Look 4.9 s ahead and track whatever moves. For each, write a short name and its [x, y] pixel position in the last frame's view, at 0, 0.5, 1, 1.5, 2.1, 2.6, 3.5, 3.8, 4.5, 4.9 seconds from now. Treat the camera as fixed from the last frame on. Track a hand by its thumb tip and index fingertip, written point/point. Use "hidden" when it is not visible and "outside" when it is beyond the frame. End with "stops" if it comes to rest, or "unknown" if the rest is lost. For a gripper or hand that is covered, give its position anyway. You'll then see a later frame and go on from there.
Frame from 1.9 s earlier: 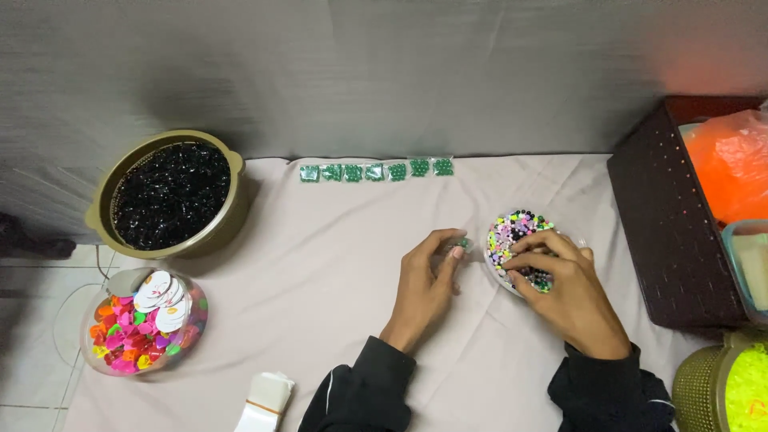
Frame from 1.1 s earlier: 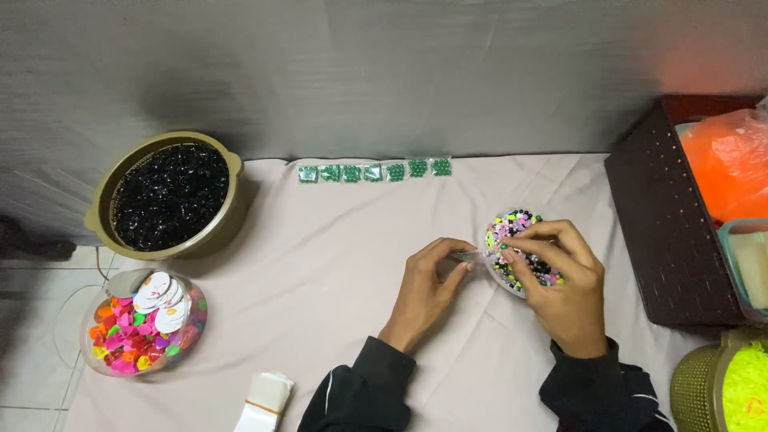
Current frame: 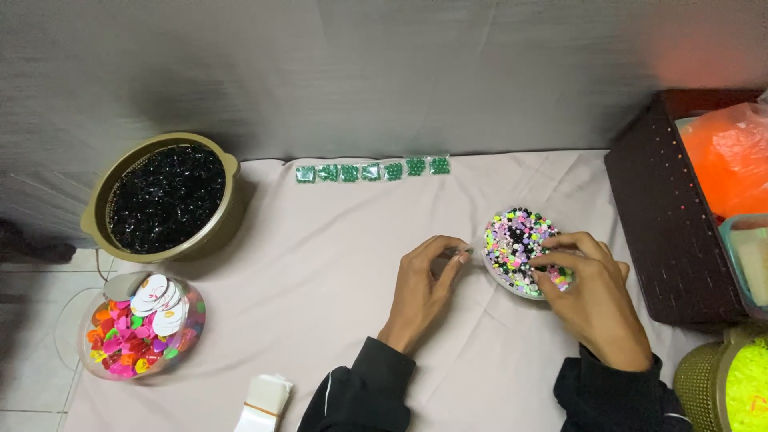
small clear bag of green beads: [460, 252] [456, 251] [462, 255] [470, 259] [462, 253] [467, 256] [479, 256] [484, 263] [459, 250] [466, 253]
left hand: [465, 254]/[468, 253] [464, 252]/[465, 250] [475, 264]/[471, 248] [477, 267]/[478, 255] [470, 259]/[467, 248] [479, 266]/[472, 247] [479, 266]/[483, 249] [489, 277]/[493, 254] [465, 253]/[466, 248] [473, 259]/[470, 254]
right hand: [537, 279]/[529, 268] [511, 276]/[504, 264] [511, 263]/[508, 258] [510, 250]/[502, 235] [528, 270]/[522, 256] [525, 254]/[528, 244] [525, 247]/[519, 237] [501, 260]/[496, 252] [564, 258]/[558, 246] [544, 257]/[547, 243]

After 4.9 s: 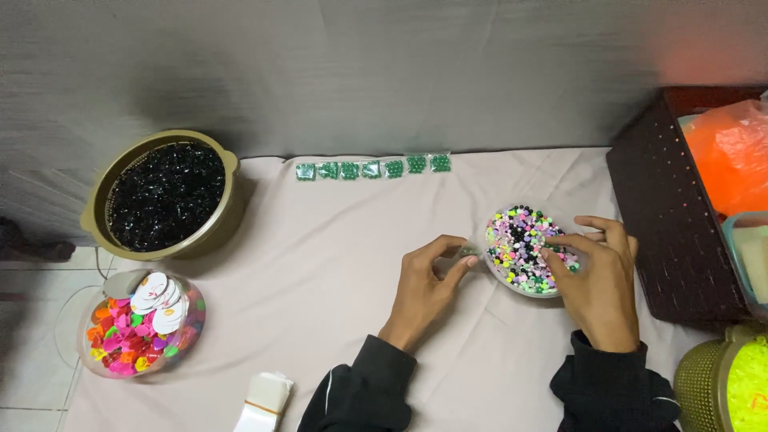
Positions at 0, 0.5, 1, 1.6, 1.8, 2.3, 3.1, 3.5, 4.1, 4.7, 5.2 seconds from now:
small clear bag of green beads: [467, 251] [468, 252] [484, 263] [482, 262] [480, 259] [481, 260] [486, 263] [477, 254] stops
left hand: [474, 257]/[470, 252] [475, 258]/[472, 253] [493, 276]/[489, 259] [490, 272]/[488, 257] [486, 267]/[482, 255] [488, 271]/[483, 256] [491, 275]/[489, 259] [478, 260]/[479, 253] stops
right hand: [545, 255]/[548, 241] [551, 254]/[549, 242] [536, 241]/[525, 228] [548, 239]/[539, 228] [568, 242]/[567, 227] [551, 245]/[548, 238] [543, 237]/[535, 234] [534, 276]/[530, 272] [544, 284]/[544, 274] [534, 285]/[531, 280] [536, 285]/[534, 276]

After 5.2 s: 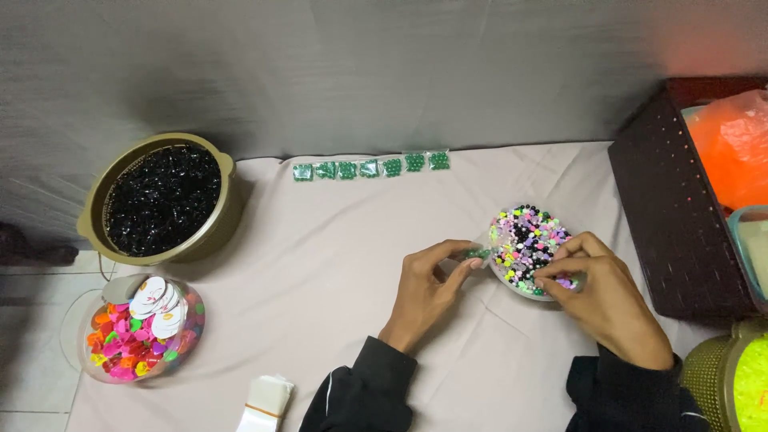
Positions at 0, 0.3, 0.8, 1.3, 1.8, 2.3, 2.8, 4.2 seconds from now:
right hand: [538, 282]/[536, 273] [531, 282]/[528, 273] [526, 257]/[522, 240] [529, 253]/[518, 234] [556, 269]/[552, 254] [562, 268]/[556, 250] [548, 276]/[543, 261] [576, 246]/[574, 235]

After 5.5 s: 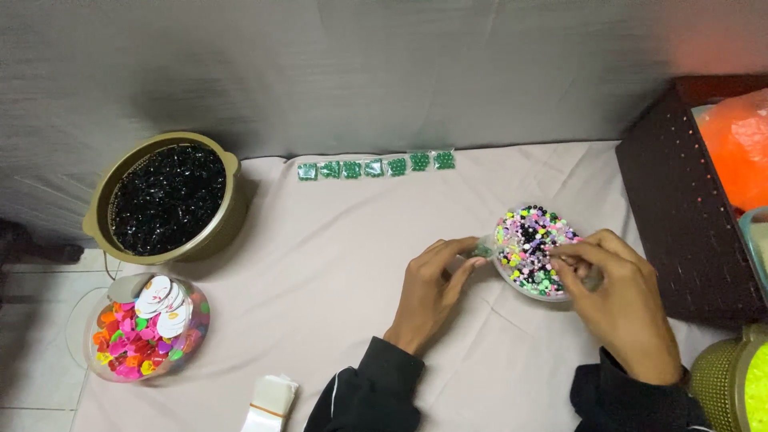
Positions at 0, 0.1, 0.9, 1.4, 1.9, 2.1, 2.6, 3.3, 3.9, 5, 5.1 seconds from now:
small clear bag of green beads: [481, 251] [478, 247] [487, 254] [486, 254] [487, 259] [486, 258] [487, 264] [486, 268] stops
left hand: [480, 261]/[479, 243] [478, 257]/[479, 239] [487, 266]/[485, 250] [487, 267]/[484, 248] [479, 254]/[488, 254] [479, 254]/[486, 247] [480, 255]/[485, 250] [481, 254]/[484, 257] [483, 257]/[483, 244] [479, 255]/[465, 250] [478, 257]/[471, 252]
right hand: [556, 264]/[551, 253] [565, 275]/[558, 268] [534, 253]/[532, 240] [526, 246]/[526, 221] [499, 252]/[491, 249] [501, 250]/[491, 250] [496, 257]/[489, 253] [493, 257]/[490, 256] [496, 262]/[492, 254] [490, 260]/[490, 262] [486, 259]/[488, 262]

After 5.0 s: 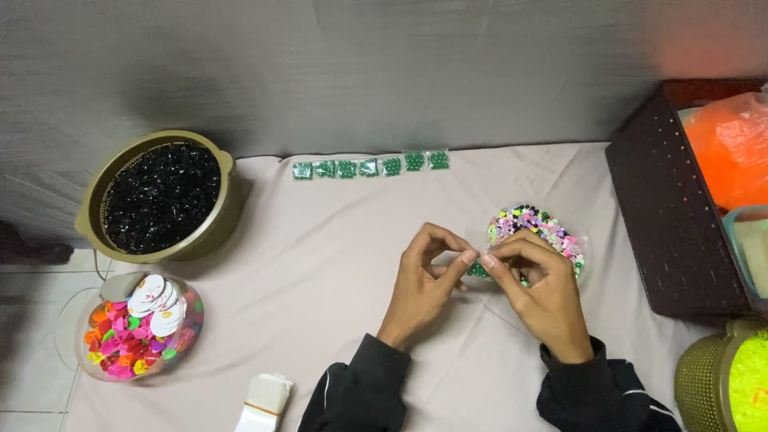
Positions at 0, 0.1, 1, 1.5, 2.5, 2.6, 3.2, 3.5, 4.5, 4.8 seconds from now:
small clear bag of green beads: [479, 266] [478, 267] [480, 251] [480, 248] [483, 266] [482, 267] [479, 272] [473, 254] [469, 157] [462, 157]
left hand: [473, 253]/[460, 248] [472, 255]/[465, 250] [477, 255]/[479, 246] [473, 251]/[471, 243] [475, 258]/[475, 259] [472, 256]/[475, 259] [475, 257]/[476, 266] [459, 242]/[465, 248] [464, 252]/[459, 260] [467, 257]/[459, 262]
right hand: [484, 258]/[484, 259] [481, 257]/[483, 260] [487, 255]/[487, 246] [484, 258]/[494, 238] [490, 254]/[489, 259] [493, 253]/[490, 256] [487, 260]/[488, 268] [480, 260]/[489, 240] [481, 155]/[482, 156] [475, 152]/[476, 157]

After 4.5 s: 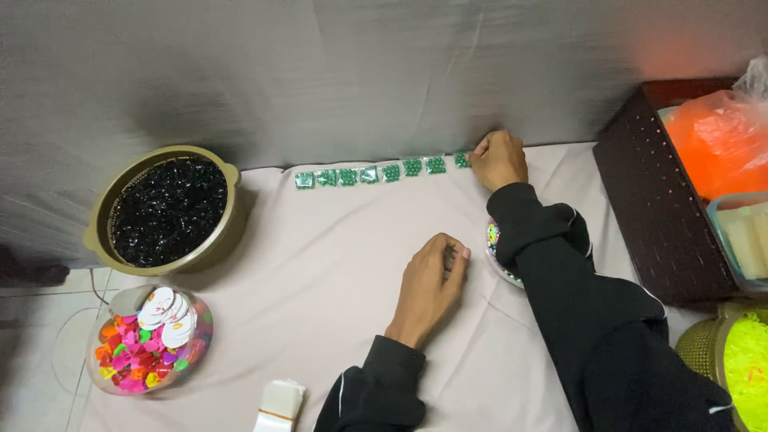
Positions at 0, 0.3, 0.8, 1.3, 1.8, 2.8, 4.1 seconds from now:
clear bowl of mixed colorful beads: [528, 250] [528, 250] [528, 250] [551, 245] [539, 245] [521, 258] [524, 259]
banded stack of clear plastic bags: [277, 414] [277, 414] [277, 414] [277, 414] [289, 410] [276, 430] [276, 430]
small empty clear plastic bag: hidden hidden hidden hidden hidden [467, 274] [503, 241]
left hand: [465, 250]/[461, 258] [469, 255]/[461, 260] [454, 241]/[452, 242] [311, 360]/[314, 329] [277, 369]/[283, 365] [446, 246]/[439, 231] [466, 233]/[473, 218]
right hand: [475, 158]/[476, 159] [470, 155]/[471, 160] [569, 219]/[568, 212] [582, 210]/[571, 208] [567, 210]/[556, 209] [549, 227]/[542, 205] [559, 218]/[546, 221]

